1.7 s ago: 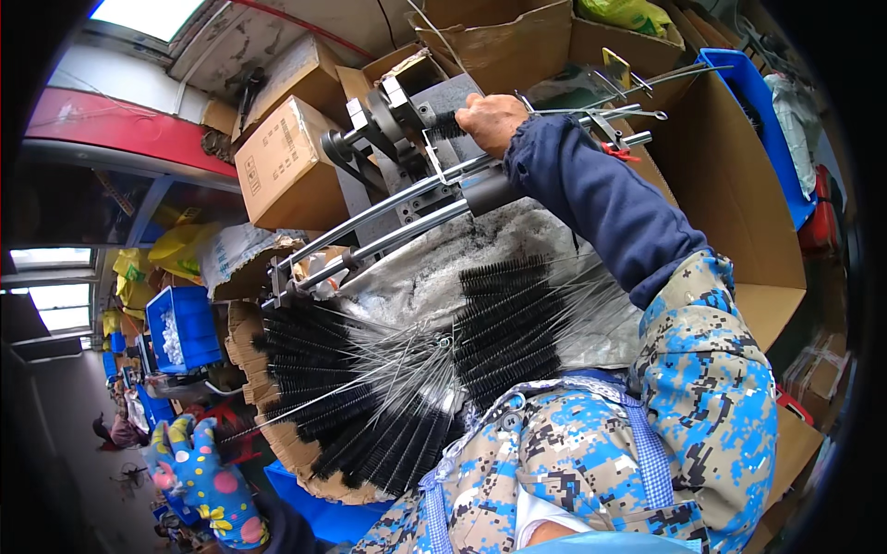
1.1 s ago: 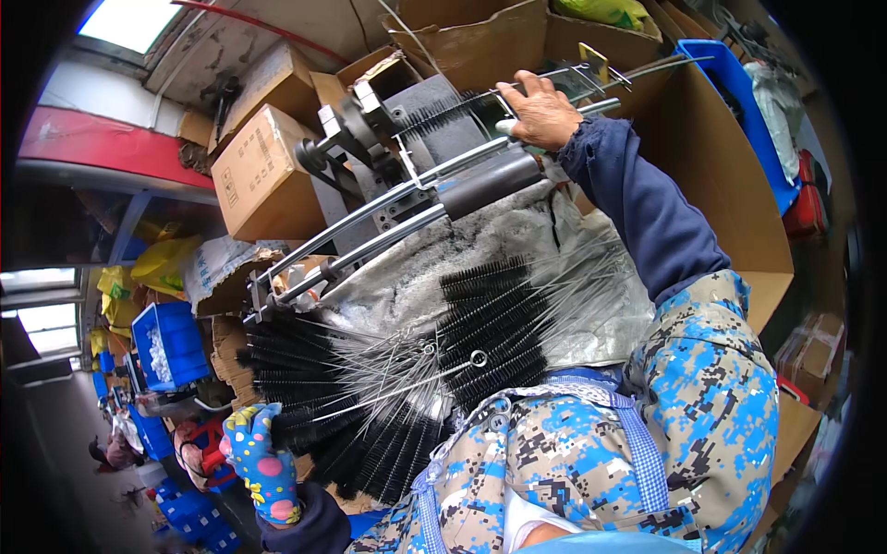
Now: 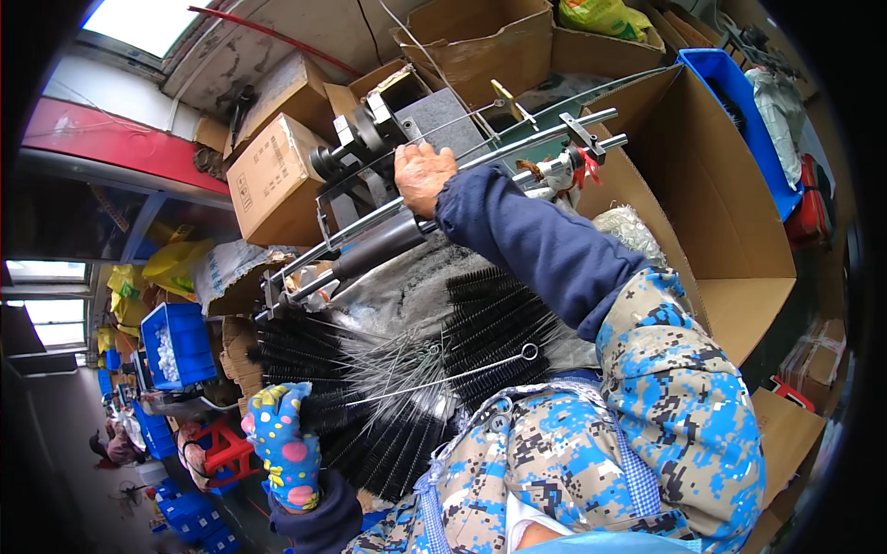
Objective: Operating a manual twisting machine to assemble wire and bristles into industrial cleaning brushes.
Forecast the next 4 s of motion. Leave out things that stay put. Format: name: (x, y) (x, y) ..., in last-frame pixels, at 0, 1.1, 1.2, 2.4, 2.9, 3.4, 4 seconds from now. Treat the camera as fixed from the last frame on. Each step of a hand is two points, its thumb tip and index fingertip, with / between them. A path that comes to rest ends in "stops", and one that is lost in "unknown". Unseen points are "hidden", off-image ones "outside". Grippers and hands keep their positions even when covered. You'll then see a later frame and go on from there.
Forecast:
black bristle brush with looped wire handle: (349, 404) (343, 349) (406, 315) (494, 131) (475, 127) (473, 116) (417, 136)
sliding machine carriage with gray cylinder: (380, 247) (485, 195) (485, 195) (485, 195) (485, 195) (479, 197) (419, 225)
left hand: (303, 427)/(305, 389) (309, 375)/(310, 335) (361, 360)/(370, 323) (294, 409)/(299, 399) (289, 420)/(302, 387) (297, 419)/(306, 388) (305, 430)/(316, 394)
right hand: (415, 178)/(408, 153) (526, 287)/(494, 235) (460, 326)/(417, 284) (456, 144)/(450, 141) (444, 131)/(437, 130) (495, 141)/(492, 113) (440, 163)/(439, 136)

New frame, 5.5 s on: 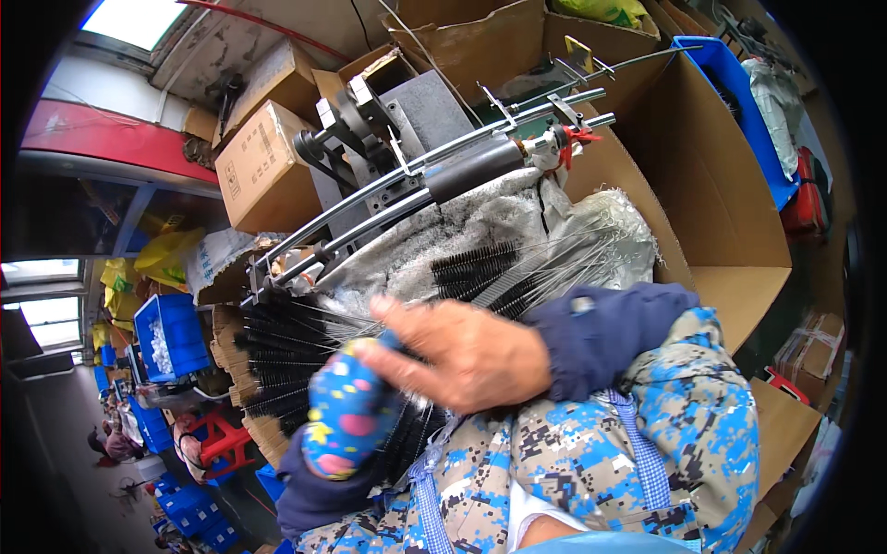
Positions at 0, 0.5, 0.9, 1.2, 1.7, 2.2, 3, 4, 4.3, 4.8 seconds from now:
black bristle brush with looped wire handle: (437, 332) (482, 103) (480, 107) (464, 104) (456, 93) (441, 102) (437, 105) hidden hidden hidden
black bristle brush with looped wire handle: hidden hidden hidden hidden (277, 410) (349, 383) (330, 383) (471, 327) (527, 134) (473, 108)
sliding machine carriage with gray cylinder: (474, 168) (474, 168) (474, 168) (474, 168) (474, 171) (438, 191) (435, 192) (477, 172) stops
left hand: (377, 380)/(380, 338) (425, 449)/(437, 429) (380, 433)/(381, 404) (342, 427)/(346, 412) (240, 438)/(242, 405) (291, 410)/(296, 369) (284, 420)/(284, 379) (391, 388)/(393, 341) (427, 457)/(421, 452) (404, 457)/(406, 433)
right hand: (431, 357)/(383, 324) (441, 115)/(438, 113) (439, 118)/(436, 114) (433, 114)/(428, 114) (492, 115)/(495, 76) (456, 131)/(458, 100) (457, 132)/(456, 106) (436, 338)/(399, 311) (472, 139)/(469, 136) (432, 120)/(430, 117)

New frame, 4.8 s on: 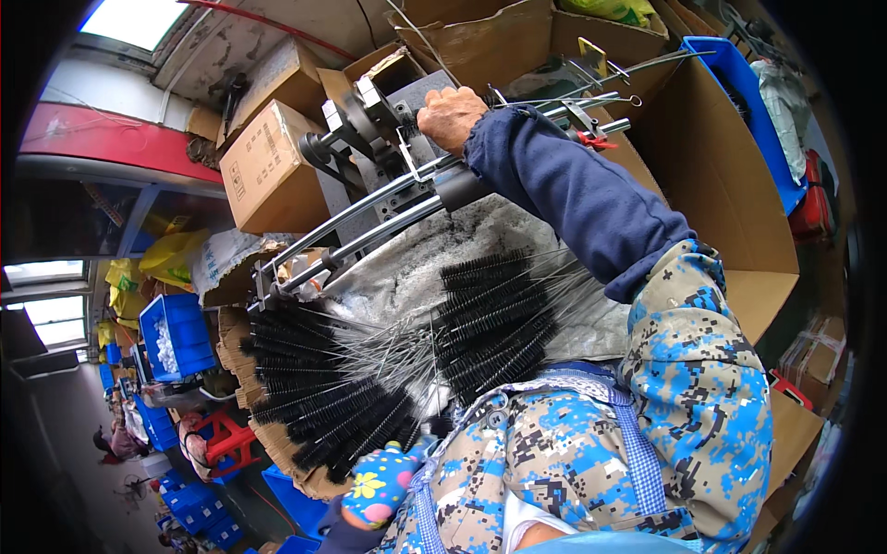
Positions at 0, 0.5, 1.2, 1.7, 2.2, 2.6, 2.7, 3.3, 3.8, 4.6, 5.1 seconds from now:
black bristle brush with looped wire handle: (478, 111) (474, 96) (471, 97) (473, 91) (426, 111) (385, 129) (402, 124) (487, 91) hidden hidden hidden
black bristle brush with looped wire handle: hidden (328, 444) (438, 375) (370, 377) (408, 386) (401, 395) (409, 402) (365, 339) (396, 314) (485, 107) (494, 107)
sliding machine carriage with gray cylinder: (482, 179) (482, 179) (482, 179) (479, 177) (428, 202) (367, 235) (387, 223) (486, 176) stops
left hand: (408, 463)/(410, 438) (290, 485)/(297, 459) (399, 398)/(413, 369) (351, 415)/(348, 395) (378, 419)/(378, 396) (375, 430)/(372, 404) (371, 433)/(371, 404) (331, 383)/(327, 353) (347, 366)/(352, 328) (435, 457)/(435, 447) (285, 495)/(282, 463)
right hand: (436, 123)/(434, 120) (434, 112)/(432, 112) (425, 121)/(415, 118) (492, 120)/(489, 86) (448, 137)/(447, 108) (404, 158)/(399, 138) (419, 156)/(415, 140) (528, 82)/(517, 81) (517, 255)/(477, 212) (441, 120)/(441, 113) (453, 117)/(450, 111)

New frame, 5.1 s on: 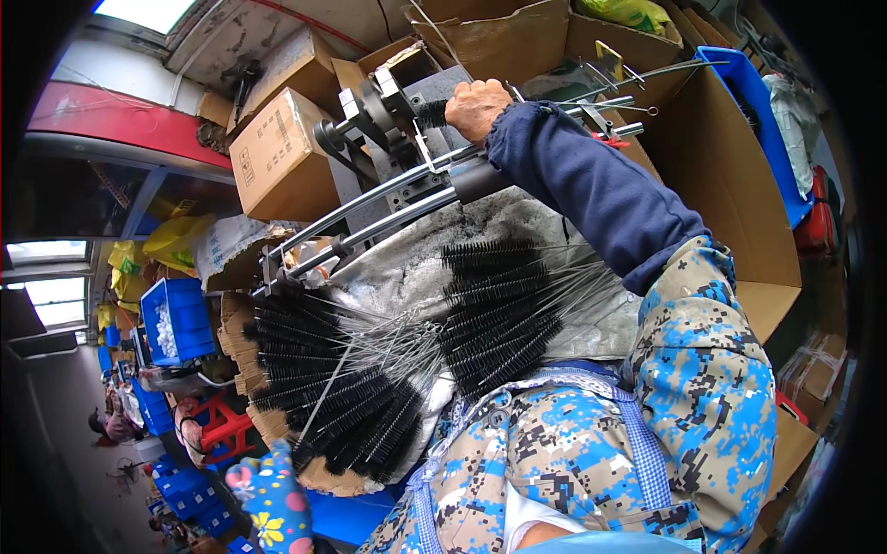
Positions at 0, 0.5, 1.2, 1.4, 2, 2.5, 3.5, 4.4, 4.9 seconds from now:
black bristle brush with looped wire handle: (506, 107) (500, 110) (487, 92) (481, 95) (415, 117) (480, 91) hidden hidden hidden
black bristle brush with looped wire handle: (301, 440) (402, 390) (392, 389) (436, 383) (423, 391) (385, 368) (544, 222) (512, 111) (509, 110)
black bristle brush with looped wire handle: hidden hidden hidden hidden hidden hidden hidden (349, 379) (331, 385)
sliding machine carriage with gray cylinder: (496, 173) (496, 173) (496, 172) (480, 177) (397, 212) (489, 172) (498, 173) stops
left hand: (284, 476)/(282, 444) (366, 427)/(375, 388) (362, 418)/(357, 386) (390, 414)/(395, 376) (381, 426)/(378, 387) (347, 413)/(342, 371) (369, 402)/(353, 355) (297, 398)/(305, 378) (265, 406)/(271, 382)
right hand: (465, 115)/(463, 109) (461, 120)/(459, 114) (517, 118)/(515, 85) (498, 120)/(498, 94) (429, 147)/(428, 121) (511, 111)/(507, 89) (477, 238)/(459, 218) (470, 122)/(463, 119) (468, 123)/(461, 122)

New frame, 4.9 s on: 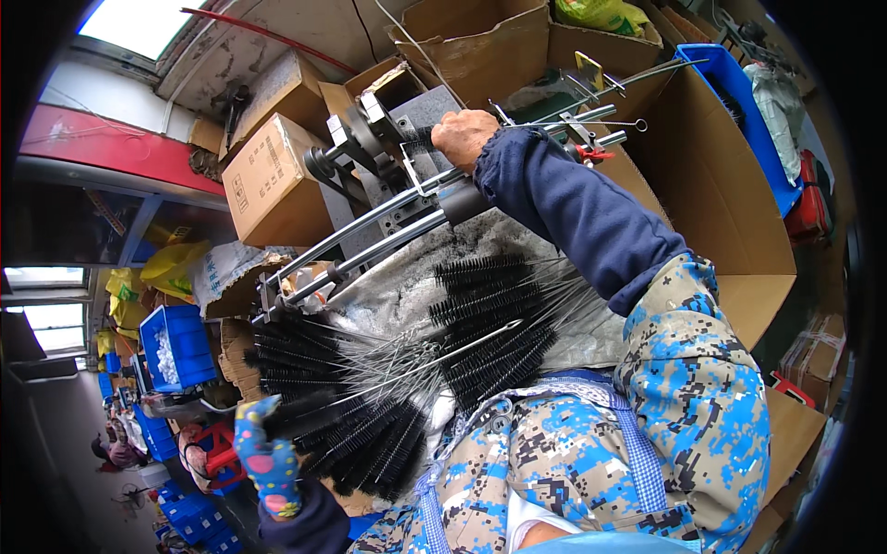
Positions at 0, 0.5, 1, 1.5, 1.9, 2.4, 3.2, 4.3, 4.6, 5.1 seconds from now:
black bristle brush with looped wire handle: (492, 129) (476, 116) (479, 125) (474, 121) (467, 118) (471, 112) (393, 152) (490, 104) (560, 108) hidden
black bristle brush with looped wire handle: (333, 404) (400, 386) (465, 315) (507, 297) (501, 294) (433, 368) (423, 391) (386, 396) (368, 410) (515, 320)
sliding machine carriage with gray cylinder: (484, 193) (484, 193) (484, 193) (484, 193) (484, 193) (477, 194) (375, 248) (486, 192) stops
left hand: (269, 427)/(274, 403) (316, 412)/(330, 376) (386, 288)/(409, 273) (431, 269)/(451, 257) (424, 275)/(439, 259) (330, 383)/(351, 355) (328, 421)/(342, 388) (307, 438)/(313, 405) (299, 452)/(301, 423) (420, 383)/(414, 336)
right hand: (452, 144)/(446, 143) (447, 126)/(443, 125) (443, 132)/(440, 131) (440, 136)/(439, 136) (441, 129)/(436, 130) (488, 138)/(487, 104) (407, 177)/(406, 158) (522, 96)/(519, 90) (604, 129)/(601, 121) (471, 331)/(441, 298)

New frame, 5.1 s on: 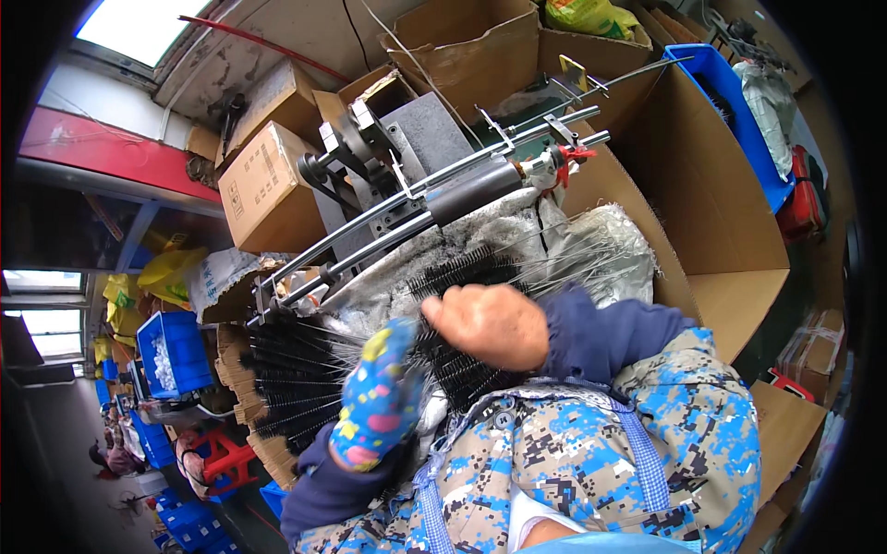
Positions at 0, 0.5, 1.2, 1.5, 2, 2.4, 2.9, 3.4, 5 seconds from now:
black bristle brush with looped wire handle: (506, 316) (476, 128) (474, 131) (472, 129) (479, 131) (480, 132) (468, 119) (458, 119) (489, 140)
black bristle brush with looped wire handle: hidden hidden hidden hidden hidden (369, 401) (369, 402) (353, 399) (328, 420)
sliding machine carriage with gray cylinder: (474, 191) (474, 191) (474, 191) (474, 191) (474, 191) (474, 191) (474, 191) (456, 203) (480, 188)
left hand: (413, 381)/(407, 332) (334, 434)/(331, 406) (275, 433)/(280, 418) (273, 432)/(277, 413) (270, 423)/(275, 408) (299, 440)/(305, 402) (308, 442)/(308, 417) (280, 417)/(276, 394) (276, 441)/(260, 413)
right hand: (463, 328)/(433, 295) (433, 143)/(434, 138) (433, 145)/(433, 139) (429, 152)/(421, 142) (435, 145)/(434, 139) (435, 145)/(433, 143) (465, 117)/(453, 101) (468, 145)/(471, 119) (540, 145)/(533, 146)

